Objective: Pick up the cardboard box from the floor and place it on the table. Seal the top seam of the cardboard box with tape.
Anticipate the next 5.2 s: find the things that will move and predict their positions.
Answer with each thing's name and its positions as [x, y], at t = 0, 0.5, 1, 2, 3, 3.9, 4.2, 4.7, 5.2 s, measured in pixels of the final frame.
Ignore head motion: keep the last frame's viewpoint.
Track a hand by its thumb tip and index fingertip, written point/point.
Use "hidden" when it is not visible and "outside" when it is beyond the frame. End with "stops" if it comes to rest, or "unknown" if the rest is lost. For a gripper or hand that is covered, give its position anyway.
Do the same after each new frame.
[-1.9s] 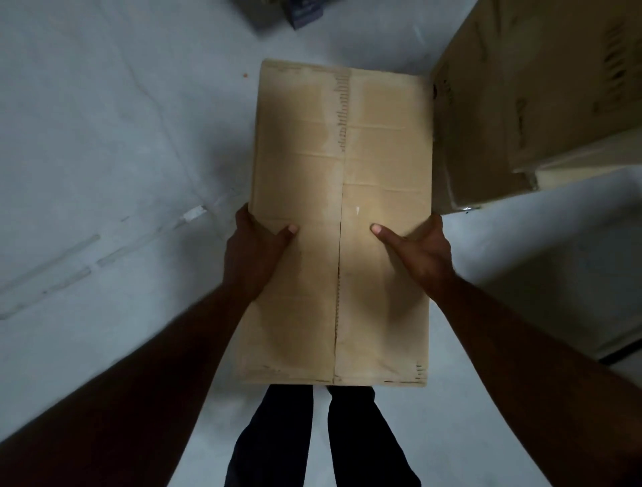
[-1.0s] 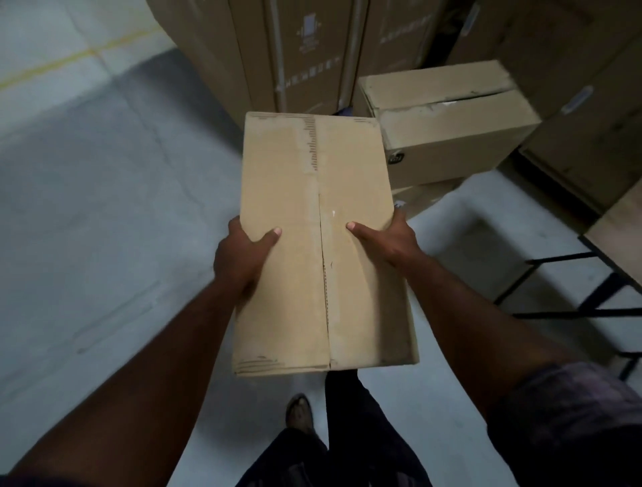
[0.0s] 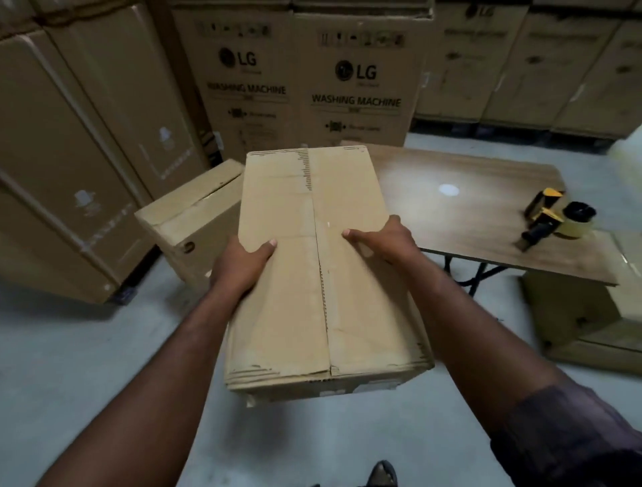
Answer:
long brown cardboard box: [319, 266] [413, 225] [430, 177] [453, 157] [433, 154] [432, 154] [440, 154] [436, 154] [434, 152]
left hand: [274, 236]/[253, 236] [383, 190]/[357, 191] [404, 145]/[387, 147] [435, 171]/[419, 161] [441, 165]/[416, 160] [411, 156]/[398, 150] [390, 142]/[386, 134] [389, 138]/[378, 128] [418, 146]/[408, 141]
right hand: [345, 229]/[382, 223] [450, 192]/[476, 195] [460, 146]/[483, 153] [484, 173]/[484, 160] [471, 143]/[471, 138] [491, 133]/[508, 128] [505, 154]/[532, 152] [506, 152]/[535, 151] [513, 155]/[534, 153]

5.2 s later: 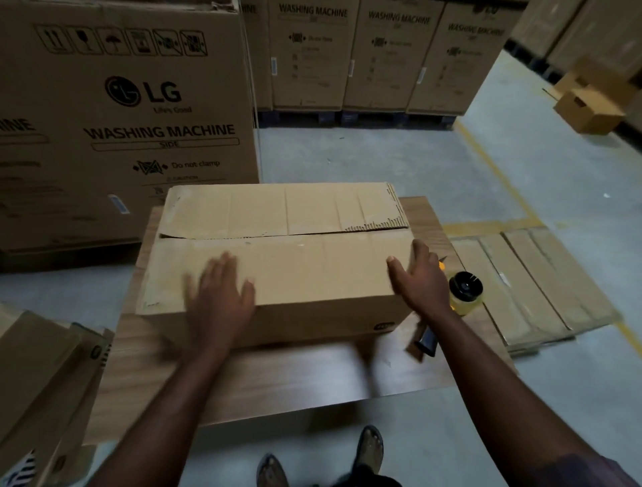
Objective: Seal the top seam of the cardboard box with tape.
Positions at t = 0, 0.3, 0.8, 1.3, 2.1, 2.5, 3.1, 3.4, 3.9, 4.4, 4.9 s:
long brown cardboard box: [281, 259] [292, 256] [292, 256] [292, 256] [292, 256] [292, 256] [292, 256] [292, 256] [290, 254] [287, 253] [295, 251]
orange and black tape dispenser: [453, 296] [453, 296] [456, 288] [471, 274] [392, 174] [251, 165] [178, 185] [174, 191] [191, 211] [189, 213] [250, 208]
left hand: [247, 278]/[232, 258] [415, 325]/[431, 311] [445, 304]/[439, 300] [458, 285]/[467, 285] [327, 202]/[349, 204] [195, 205]/[216, 211] [152, 228]/[160, 224] [131, 231]/[136, 234] [165, 254]/[175, 266] [156, 250]/[153, 231] [186, 236]/[198, 220]
right hand: [390, 258]/[414, 243] [441, 283]/[432, 283] [438, 300]/[434, 310] [446, 275]/[436, 295] [380, 216]/[383, 215] [264, 208]/[269, 203] [203, 220]/[210, 210] [203, 219]/[215, 209] [218, 236]/[227, 223] [220, 237]/[235, 225] [278, 234]/[288, 219]

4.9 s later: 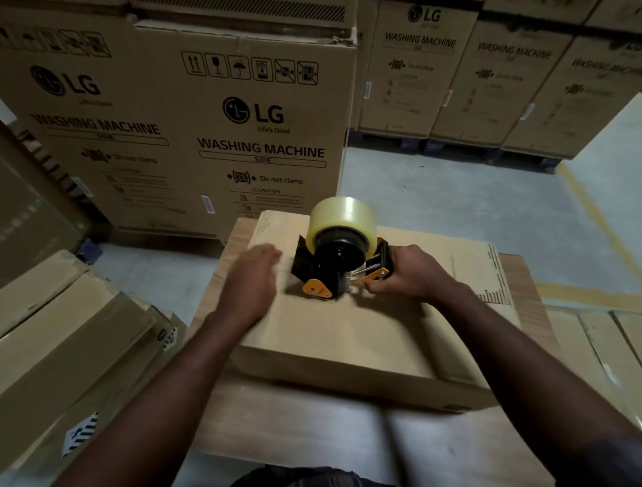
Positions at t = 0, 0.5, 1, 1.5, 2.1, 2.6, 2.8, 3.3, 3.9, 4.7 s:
orange and black tape dispenser: [339, 253] [373, 260] [397, 264] [466, 275] [524, 280] [541, 286] [569, 287] [577, 299] [553, 304] [543, 339]
left hand: [271, 267]/[285, 252] [305, 290]/[302, 260] [364, 303]/[360, 292] [375, 301]/[362, 271] [430, 318]/[423, 283] [496, 328]/[492, 290] [493, 328]/[481, 290] [536, 352]/[513, 289] [536, 348]/[507, 291] [534, 348]/[506, 290]
right hand: [362, 284]/[375, 270] [402, 289]/[416, 275] [424, 295]/[436, 282] [495, 310]/[494, 296] [544, 317]/[546, 299] [551, 323]/[556, 312] [573, 327]/[584, 321] [578, 338]/[591, 331] [567, 339]/[581, 331] [528, 340]/[523, 361]

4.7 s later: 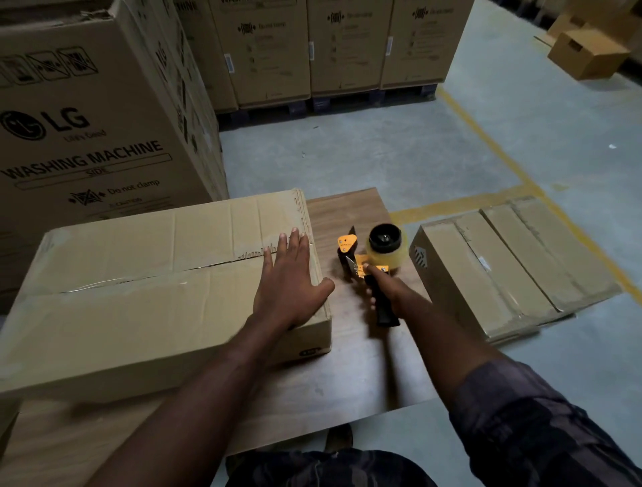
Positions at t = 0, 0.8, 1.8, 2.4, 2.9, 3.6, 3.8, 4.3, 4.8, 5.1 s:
long brown cardboard box: [169, 291] [168, 291] [180, 288] [203, 289] [208, 288] [201, 287] [209, 285] [199, 278] [136, 274] [190, 260]
left hand: [328, 276]/[302, 231] [306, 260]/[301, 230] [189, 282]/[187, 257] [99, 297]/[111, 275] [38, 310]/[40, 280] [14, 316]/[50, 305] [7, 260]/[32, 262] [23, 270]/[5, 250] [2, 337]/outside [154, 358]/[157, 320]
right hand: [363, 267]/[364, 287] [302, 224]/[292, 235] [246, 259]/[270, 229] [207, 269]/[233, 246] [117, 293]/[153, 262] [11, 341]/[28, 310] [4, 331]/[49, 282] outside/[26, 294] [36, 410]/[13, 341] [199, 358]/[158, 317]

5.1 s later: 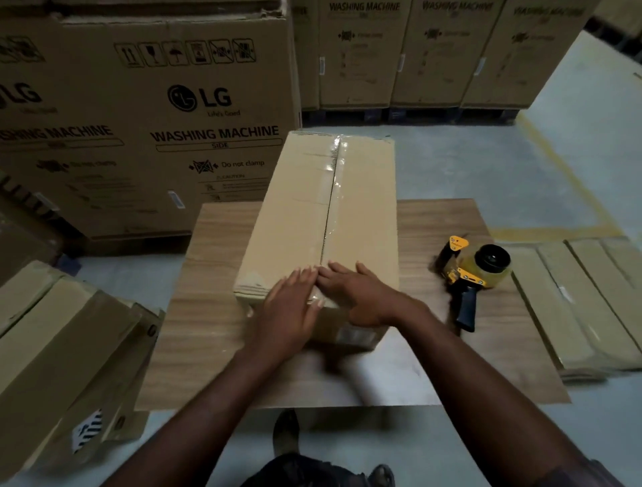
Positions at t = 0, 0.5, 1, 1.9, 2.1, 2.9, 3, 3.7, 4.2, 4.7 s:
long brown cardboard box: [326, 229] [346, 229] [350, 225] [346, 230] stops
orange and black tape dispenser: [471, 273] [471, 273] [471, 273] [471, 273] [471, 273] [491, 257] [501, 244] [480, 186] [359, 244] [307, 267]
left hand: [318, 299]/[313, 271] [349, 317]/[352, 285] [346, 321]/[353, 286] [493, 322]/[502, 312] [496, 304]/[501, 295] [485, 287]/[500, 289] [494, 278]/[509, 277] [398, 203]/[421, 217] [280, 280]/[311, 282] [271, 311]/[275, 307]
right hand: [346, 309]/[313, 268] [364, 315]/[361, 278] [372, 318]/[360, 276] [464, 294]/[464, 288] [482, 296]/[482, 297] [475, 261]/[468, 284] [485, 247]/[478, 268] [464, 233]/[469, 237] [358, 302]/[365, 279] [331, 315]/[346, 298]

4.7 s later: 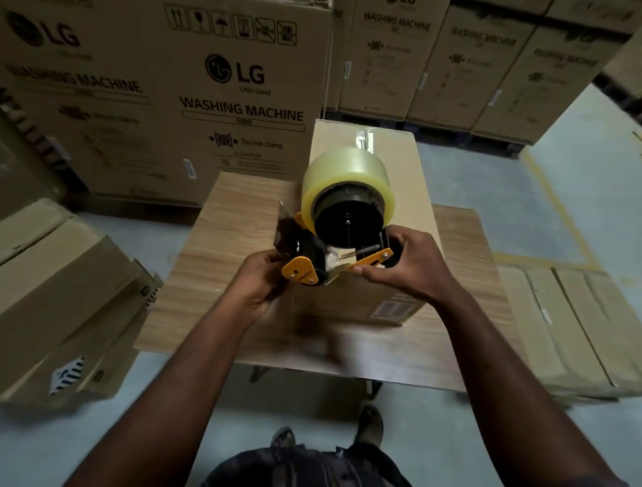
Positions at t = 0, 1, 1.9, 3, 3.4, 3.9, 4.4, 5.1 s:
orange and black tape dispenser: [339, 221] [346, 233] [347, 239] [470, 258] [471, 260] [487, 269] [495, 269] [454, 300]
left hand: [293, 262]/[299, 258] [291, 271]/[296, 280] [293, 256]/[299, 244] [372, 282]/[370, 264] [427, 299]/[423, 273] [429, 292]/[425, 269] [434, 296]/[442, 273] [447, 295]/[442, 274]
right hand: [354, 267]/[370, 254] [368, 268]/[385, 253] [372, 279]/[386, 267] [486, 299]/[495, 293] [481, 300]/[487, 293] [501, 310]/[507, 307] [510, 313]/[517, 308] [486, 334]/[489, 328]

